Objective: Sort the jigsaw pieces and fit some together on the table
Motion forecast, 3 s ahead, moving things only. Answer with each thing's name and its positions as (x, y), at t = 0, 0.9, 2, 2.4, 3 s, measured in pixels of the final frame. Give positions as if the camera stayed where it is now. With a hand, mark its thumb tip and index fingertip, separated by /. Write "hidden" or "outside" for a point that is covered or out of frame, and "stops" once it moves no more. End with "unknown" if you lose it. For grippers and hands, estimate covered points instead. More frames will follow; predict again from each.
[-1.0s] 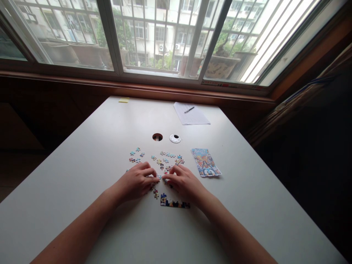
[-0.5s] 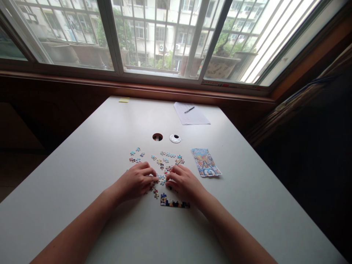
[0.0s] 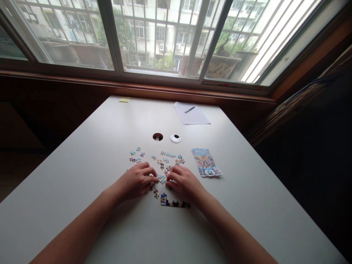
left hand: (151, 181)/(160, 182) (151, 181)/(160, 181) (151, 181)/(160, 181) (148, 175)/(156, 178) (148, 173)/(155, 175)
right hand: (166, 182)/(169, 182) (168, 181)/(168, 181) (175, 175)/(174, 174) (177, 169)/(174, 166) (172, 170)/(165, 164)

